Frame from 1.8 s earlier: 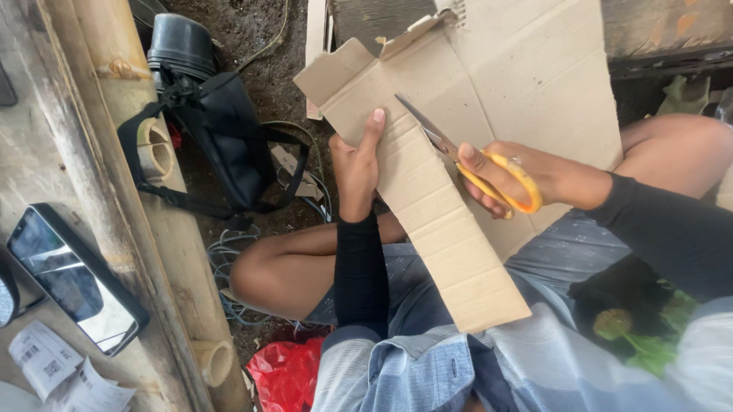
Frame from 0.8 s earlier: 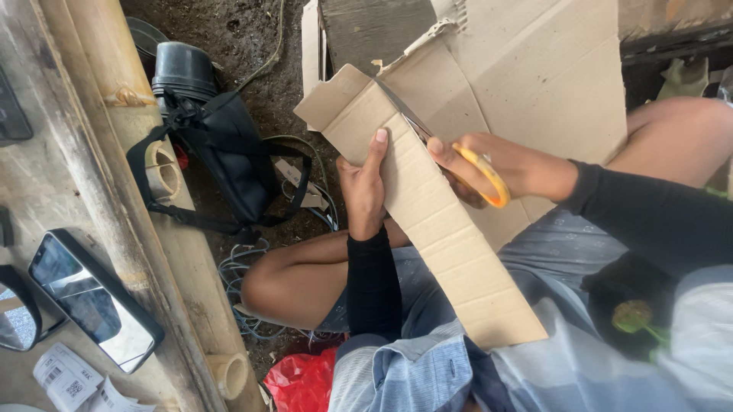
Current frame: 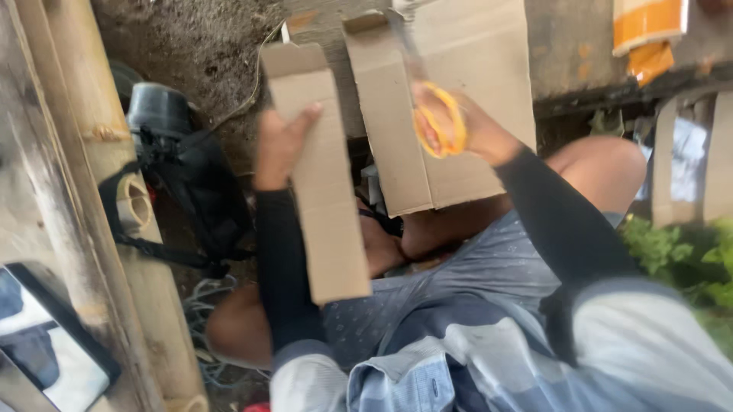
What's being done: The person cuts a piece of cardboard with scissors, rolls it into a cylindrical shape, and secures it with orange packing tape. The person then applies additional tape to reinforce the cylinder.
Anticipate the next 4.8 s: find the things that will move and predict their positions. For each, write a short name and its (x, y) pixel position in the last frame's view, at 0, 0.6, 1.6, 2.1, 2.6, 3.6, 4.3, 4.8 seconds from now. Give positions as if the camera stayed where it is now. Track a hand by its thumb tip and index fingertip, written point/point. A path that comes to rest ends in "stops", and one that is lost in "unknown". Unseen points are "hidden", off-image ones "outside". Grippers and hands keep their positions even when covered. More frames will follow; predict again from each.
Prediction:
orange-handled scissors: (426, 94) (530, 144) outside outside stops
large cardboard sheet: (449, 92) (436, 95) (300, 62) outside (366, 27) (345, 96) (335, 98) (304, 103)
long cardboard strip: (318, 177) (302, 214) stops
small torn cardboard scrap: hidden hidden hidden hidden hidden hidden (487, 76) (570, 75)
left hand: (316, 112)/(300, 104) (351, 159)/(347, 150) (238, 153)/(216, 132) (366, 24)/outside (350, 151)/(345, 116) (274, 168)/(242, 159) (260, 167)/(241, 152) (232, 176)/(213, 164)
right hand: (419, 90)/(427, 126) (489, 157)/(505, 159) outside outside unknown

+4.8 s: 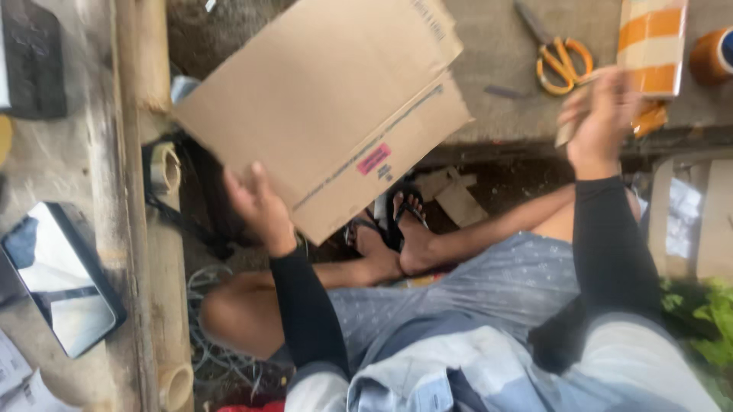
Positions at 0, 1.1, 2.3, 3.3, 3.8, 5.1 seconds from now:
orange-handled scissors: (552, 48) (554, 51) (492, 176) (560, 176) (469, 241) (462, 228)
large cardboard sheet: (332, 109) (353, 112) (391, 157) (396, 126) (375, 139) (382, 146)
short cardboard flap: hidden (443, 65) (446, 103) (556, 173) (469, 145) (479, 166)
left hand: (254, 166)/(239, 154) (417, 93)/(405, 60) (371, 126)/(360, 103) (440, 253)/(479, 212) (436, 203)/(439, 210) (440, 202)/(444, 208)
right hand: (602, 70)/(593, 79) (542, 72)/(555, 68) (469, 209)/(493, 182) (554, 183)/(513, 187) (472, 240)/(454, 251) (456, 226)/(448, 247)

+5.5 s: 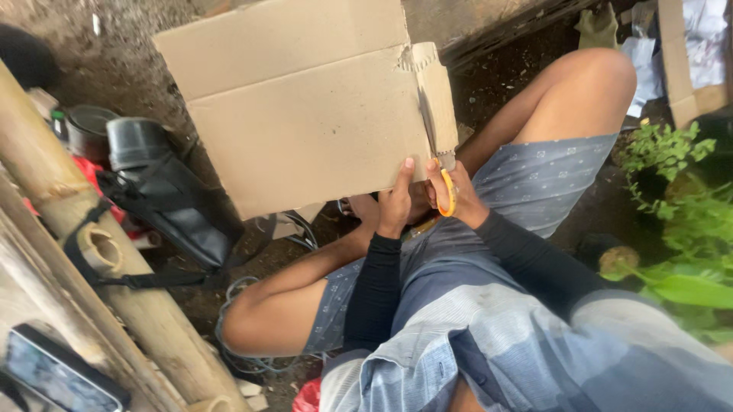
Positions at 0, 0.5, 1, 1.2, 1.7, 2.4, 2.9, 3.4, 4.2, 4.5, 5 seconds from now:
orange-handled scissors: (439, 164) (428, 159) (436, 154) (516, 87) (470, 175) outside stops
large cardboard sheet: (304, 103) (308, 103) (298, 109) (299, 116) (235, 11) (313, 63) (307, 64) (279, 84) outside outside outside
orange-striped cylindrical package: outside outside outside outside outside outside outside outside (242, 69) (198, 93) (212, 92)
short cardboard flap: (438, 101) (431, 109) (436, 113) (544, 39) hidden hidden hidden hidden hidden hidden hidden
left hand: (407, 164)/(413, 158) (404, 173)/(407, 162) (390, 188)/(396, 175) (359, 209)/(364, 191) (229, 114)/(209, 104) (205, 17)/(153, 2) (191, 106)/(199, 120) (239, 136)/(220, 123) (254, 69)/(242, 53) (218, 83)/(230, 46) (239, 74)/(238, 50)
right hand: (429, 162)/(430, 186) (422, 158)/(416, 166) (440, 148)/(431, 143) (504, 96)/(486, 115) (462, 168)/(465, 178) (396, 57)/(388, 7) (372, 96)/(375, 36) outside (312, 87)/outside (285, 100)/(265, 18) (289, 103)/(271, 28)

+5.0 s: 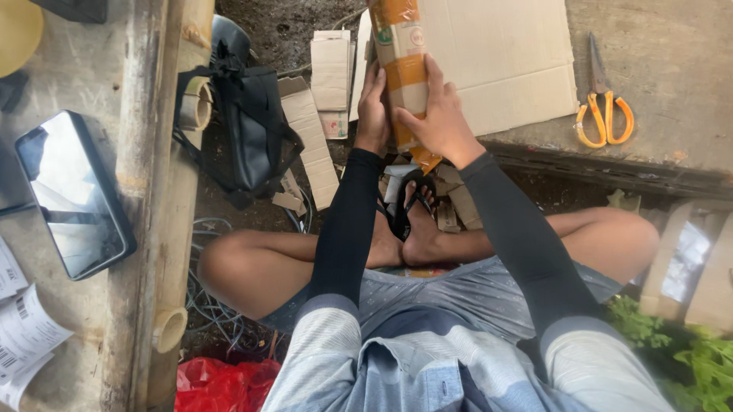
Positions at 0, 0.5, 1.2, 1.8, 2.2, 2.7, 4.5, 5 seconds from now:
large cardboard sheet: (481, 57) (489, 60) (488, 57) (489, 87) (482, 89) (484, 40) (449, 45) (451, 53)
orange-striped cylindrical package: (403, 66) (417, 68) (429, 57) (424, 91) (431, 103) (466, 22) hidden hidden
left hand: (378, 64)/(385, 47) (397, 65)/(393, 40) (434, 58)/(396, 23) (432, 80)/(402, 42) (436, 72)/(414, 41) (488, 52)/(458, 15) (435, 64)/(448, 10) (449, 71)/(445, 15)
right hand: (399, 112)/(431, 52) (424, 88)/(446, 56) (435, 74)/(445, 38) (430, 75)/(433, 59) (440, 78)/(444, 81) (468, 79)/(470, 40) outside outside/(459, 2)

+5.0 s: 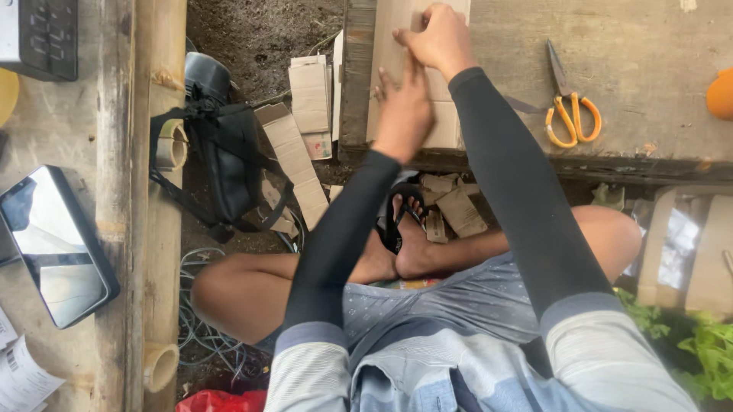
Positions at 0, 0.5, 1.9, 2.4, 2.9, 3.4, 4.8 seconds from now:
large cardboard sheet: (418, 71) (420, 73) (412, 118) (413, 98) (414, 96) (425, 100) (423, 93)
orange-striped cylindrical package: hidden (420, 154) (404, 175) (406, 175) (406, 171) (423, 172) (546, 74)
left hand: (419, 88)/(408, 37) (426, 89)/(385, 43) (407, 112)/(387, 69) (384, 104)/(379, 82) (385, 92)/(391, 76) (422, 97)/(402, 76) (430, 186)/(401, 161)
right hand: (387, 24)/(420, 24) (416, 44)/(434, 11) unknown

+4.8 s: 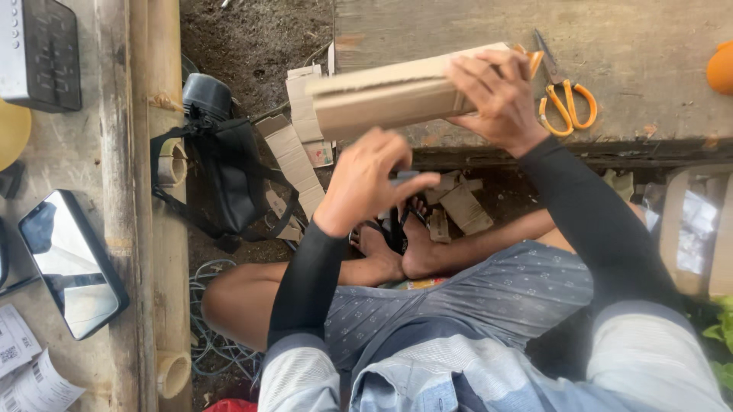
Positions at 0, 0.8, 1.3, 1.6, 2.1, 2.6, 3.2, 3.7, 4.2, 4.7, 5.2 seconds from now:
large cardboard sheet: (412, 92) (413, 116) (413, 116) (414, 114) (398, 103) (393, 108) (398, 112) (402, 119) (431, 105) stops
orange-striped cylindrical package: (531, 62) hidden hidden hidden hidden hidden (492, 94) (497, 111) (530, 78) hidden hidden
orange tape roll with white core: hidden hidden hidden hidden hidden hidden hidden outside (650, 93) (534, 83) (497, 76)
left hand: (424, 182)/(395, 160) (433, 135)/(420, 88) (427, 125)/(428, 83) (425, 107)/(421, 71) (407, 129)/(407, 68) (400, 131)/(398, 73) (406, 135)/(405, 90) (407, 149)/(416, 120) (428, 134)/(451, 106) (435, 134)/(450, 105) (419, 130)/(448, 105)
right hand: (437, 121)/(451, 72) (447, 137)/(442, 82) (443, 131)/(438, 84) (435, 139)/(445, 81) (452, 291)/(450, 264) (403, 289)/(419, 280) (530, 230)/(537, 215) outside (677, 102)/(649, 80) (592, 66)/(559, 67) (494, 109)/(497, 100)

